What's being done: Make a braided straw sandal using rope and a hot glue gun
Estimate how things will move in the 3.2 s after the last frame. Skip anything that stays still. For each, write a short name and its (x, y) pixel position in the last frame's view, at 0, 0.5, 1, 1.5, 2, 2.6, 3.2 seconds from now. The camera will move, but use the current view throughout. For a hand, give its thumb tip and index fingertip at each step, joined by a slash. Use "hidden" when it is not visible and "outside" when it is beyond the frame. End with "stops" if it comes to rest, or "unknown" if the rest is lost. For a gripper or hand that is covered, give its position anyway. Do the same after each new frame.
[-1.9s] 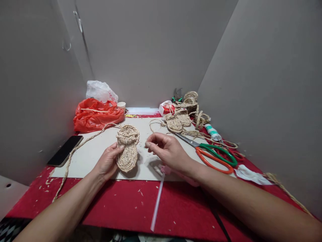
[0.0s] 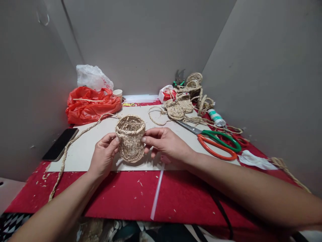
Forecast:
left hand: (120, 138)/(119, 137) (122, 140)/(121, 139) (124, 143)/(124, 143) (126, 143)/(126, 145) (126, 142)/(126, 145) (118, 133)/(114, 133) (130, 147)/(130, 146)
right hand: (139, 141)/(142, 142) (138, 139)/(142, 141) (140, 138)/(144, 142) (140, 139)/(144, 142) (140, 137)/(144, 143) (145, 149)/(142, 153) (135, 164)/(123, 151)

